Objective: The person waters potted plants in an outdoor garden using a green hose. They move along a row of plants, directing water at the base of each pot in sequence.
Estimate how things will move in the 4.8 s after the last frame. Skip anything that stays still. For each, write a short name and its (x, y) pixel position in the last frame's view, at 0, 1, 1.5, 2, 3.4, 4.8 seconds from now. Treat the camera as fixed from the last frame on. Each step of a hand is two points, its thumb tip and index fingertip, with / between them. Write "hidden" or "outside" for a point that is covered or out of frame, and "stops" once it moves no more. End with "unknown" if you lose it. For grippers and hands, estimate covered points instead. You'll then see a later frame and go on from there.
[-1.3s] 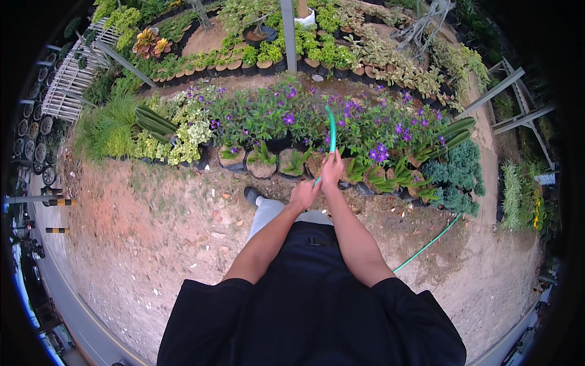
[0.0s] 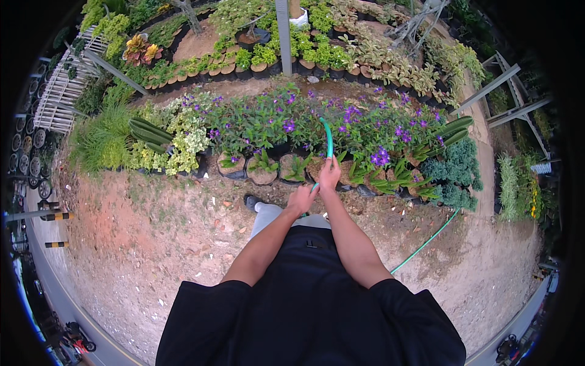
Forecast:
green garden hose: (330, 149) (339, 151) (338, 151) (334, 148) (335, 146) (330, 170)
left hand: (317, 187)/(314, 191) (325, 188)/(319, 193) (325, 188)/(320, 193) (323, 186)/(317, 191) (326, 186)/(321, 190) (325, 207)/(318, 212)
right hand: (329, 157)/(330, 152) (337, 158)/(340, 155) (337, 158)/(339, 156) (333, 156)/(335, 151) (334, 155)/(334, 151) (330, 177)/(329, 173)

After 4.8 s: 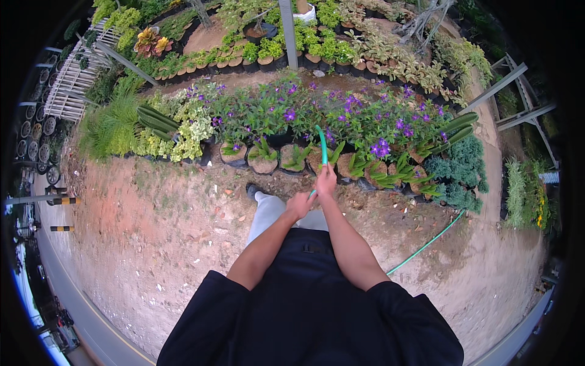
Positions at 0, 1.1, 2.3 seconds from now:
green garden hose: (324, 156) (298, 182) (286, 188)
left hand: (317, 193)/(311, 198) (287, 220)/(288, 222) (271, 225)/(272, 226)
right hand: (324, 164)/(324, 161) (299, 190)/(298, 184) (286, 195)/(290, 189)

